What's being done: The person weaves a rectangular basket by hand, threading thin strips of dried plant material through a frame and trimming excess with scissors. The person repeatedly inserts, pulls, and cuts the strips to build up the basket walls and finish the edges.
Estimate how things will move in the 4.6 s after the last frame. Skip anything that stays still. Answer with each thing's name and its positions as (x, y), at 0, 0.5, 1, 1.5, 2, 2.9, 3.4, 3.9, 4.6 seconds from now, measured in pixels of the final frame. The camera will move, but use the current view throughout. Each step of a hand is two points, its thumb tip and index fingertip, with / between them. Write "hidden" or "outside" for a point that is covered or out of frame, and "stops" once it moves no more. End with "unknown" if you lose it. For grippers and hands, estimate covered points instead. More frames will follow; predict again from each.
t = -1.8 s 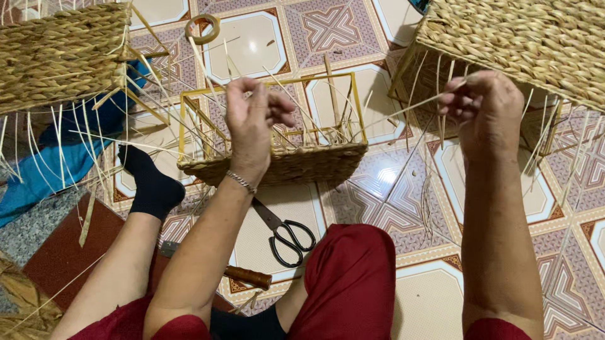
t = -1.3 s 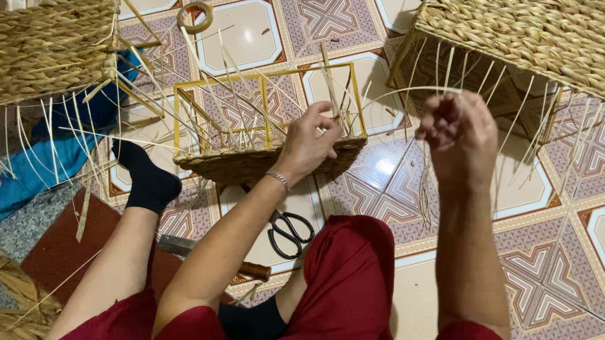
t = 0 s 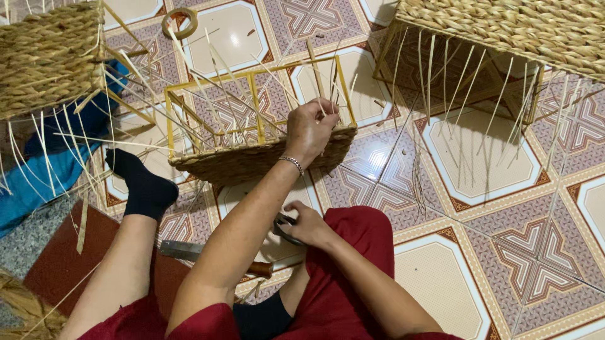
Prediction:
large black scissors: (285, 225) (378, 217) (373, 208) (379, 190) (374, 182) (281, 223) (267, 214) (274, 220) (274, 220)
thin dried plant strip: (319, 97) (271, 100) (286, 100) (279, 129) (279, 132) (212, 163) (284, 189) (403, 192) hidden
left hand: (336, 113)/(336, 113) (328, 114)/(327, 115) (327, 116)/(326, 119) (324, 128)/(324, 130) (326, 132)/(323, 134) (234, 195)/(227, 175) (275, 224)/(278, 224) (278, 153)/(271, 136) (288, 121)/(285, 119)
right hand: (281, 228)/(287, 207) (399, 228)/(363, 212) (394, 214)/(355, 202) (400, 175)/(359, 191) (404, 164)/(348, 184) (286, 239)/(290, 216) (286, 220)/(283, 209) (403, 190)/(405, 180) (397, 177)/(398, 173)

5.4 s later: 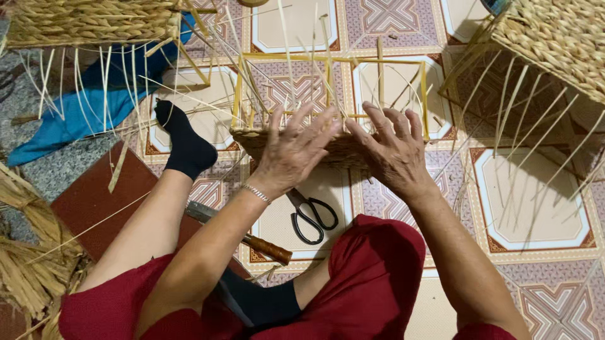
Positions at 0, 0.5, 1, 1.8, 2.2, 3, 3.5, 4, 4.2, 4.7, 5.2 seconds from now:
partly woven basket with yellow frame: (331, 111) (330, 112) (330, 112) (334, 112) (334, 112) (337, 108) (337, 113) (342, 114) (339, 113) (340, 115) (294, 173)
left hand: (325, 153)/(335, 125) (347, 159)/(356, 117) (352, 153)/(355, 115) (321, 162)/(330, 125) (325, 151)/(329, 110) (293, 145)/(292, 119) (290, 140)/(286, 106) (291, 115)/(293, 107) (242, 112)/(241, 104) (244, 124)/(242, 122) (190, 190)/(188, 182)
right hand: (362, 144)/(349, 119) (352, 150)/(363, 121) (355, 153)/(360, 122) (371, 129)/(378, 129) (360, 122)/(368, 108) (319, 135)/(323, 104) (294, 138)/(293, 109) (295, 137)/(299, 107) (354, 125)/(364, 110) (409, 163)/(420, 148) (364, 225)/(375, 214)

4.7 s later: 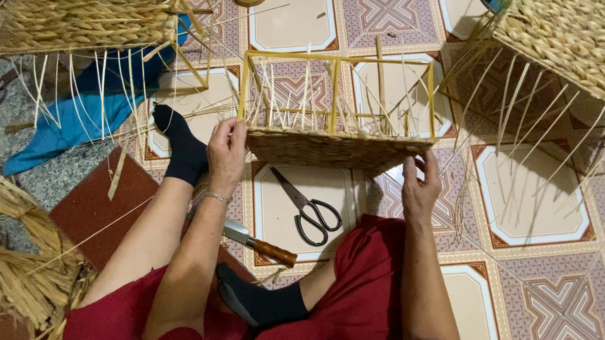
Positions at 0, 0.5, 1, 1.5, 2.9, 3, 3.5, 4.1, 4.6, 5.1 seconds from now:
partly woven basket with yellow frame: (338, 113) (293, 173) (261, 203) (331, 192) (287, 116) (284, 116) (284, 111) (284, 111) (284, 120) (282, 122)
left hand: (241, 124)/(240, 122) (187, 192)/(186, 183) (219, 243)/(221, 220) (250, 230)/(270, 209) (266, 165)/(266, 144) (284, 147)/(287, 130) (343, 140)/(347, 112) (349, 145)/(350, 116) (339, 118)/(328, 89) (338, 116)/(332, 94)
right hand: (409, 160)/(419, 145) (365, 224)/(376, 213) (297, 269)/(293, 265) (303, 268)/(298, 269) (257, 198)/(251, 194) (313, 162)/(309, 162) (363, 121)/(365, 112) (368, 121)/(373, 128) (363, 131)/(363, 130) (361, 132)/(361, 127)

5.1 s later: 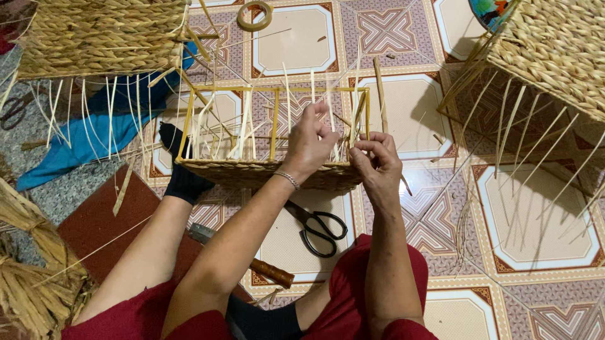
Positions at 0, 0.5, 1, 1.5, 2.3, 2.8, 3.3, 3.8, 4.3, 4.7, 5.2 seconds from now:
left hand: (332, 134)/(325, 113) (342, 152)/(329, 166) (328, 159)/(329, 142) (300, 148)/(300, 143) (252, 145)/(243, 127) (251, 139)/(244, 132) (246, 130)/(243, 123) (248, 149)/(248, 147) (267, 118)/(260, 109) (270, 126)/(268, 140) (204, 143)/(201, 130)
right hand: (353, 152)/(353, 146) (353, 148)/(353, 151) (356, 143)/(368, 136) (299, 167)/(304, 147) (305, 162)/(309, 145) stops

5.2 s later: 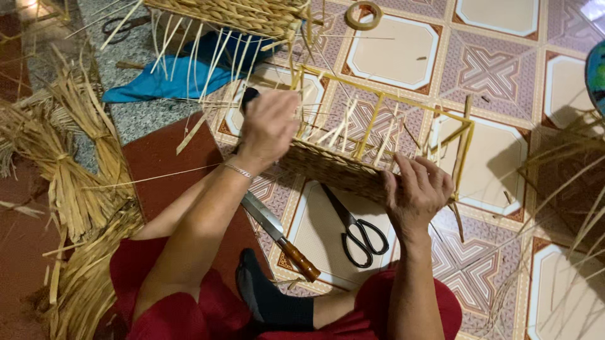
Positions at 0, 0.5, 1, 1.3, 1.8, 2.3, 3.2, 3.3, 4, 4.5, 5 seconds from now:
partly woven basket with yellow frame: (371, 138) (371, 136) (369, 136) (371, 134) (372, 133) (373, 134) (391, 137) (404, 140) (433, 144) stops
left hand: (295, 113)/(297, 100) (312, 108)/(318, 107) (313, 92)/(314, 91) (307, 97)/(315, 74) (296, 124)/(299, 129) (275, 94)/(272, 87) (294, 123)/(300, 132) (306, 130)/(310, 141) (346, 158)/(345, 151) (351, 156)/(350, 148) (348, 150)/(343, 151)
right hand: (385, 167)/(398, 154) (386, 167)/(398, 153) (387, 167)/(398, 152) (382, 171)/(398, 154) (383, 169)/(400, 153) (386, 171)/(404, 155) (496, 174)/(474, 168) (516, 177)/(495, 164) (528, 183)/(547, 174) (522, 182)/(545, 177) (521, 182)/(538, 176)

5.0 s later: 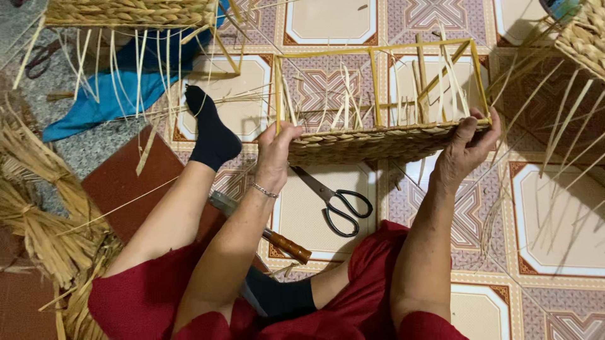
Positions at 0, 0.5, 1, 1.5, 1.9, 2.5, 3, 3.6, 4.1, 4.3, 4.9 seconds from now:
partly woven basket with yellow frame: (383, 106) (382, 106) (378, 106) (380, 108) (380, 108) (375, 102) (374, 97) (372, 95) (360, 100) (367, 99) (360, 106)
left hand: (301, 129)/(298, 132) (315, 117)/(316, 123) (308, 109)/(310, 113) (304, 115)/(315, 101) (321, 135)/(319, 134) (323, 129)/(322, 121) (322, 126)/(323, 121) (316, 127)/(319, 119) (284, 138)/(272, 130) (285, 143)/(272, 131) (272, 113)/(275, 98)
right hand: (472, 120)/(488, 109) (472, 119)/(488, 110) (469, 121)/(485, 111) (468, 121)/(484, 112) (472, 123)/(479, 114) (464, 124)/(479, 110) (469, 120)/(477, 110) (489, 132)/(492, 123) (429, 150)/(429, 137) (431, 150)/(431, 133) (462, 128)/(469, 113)

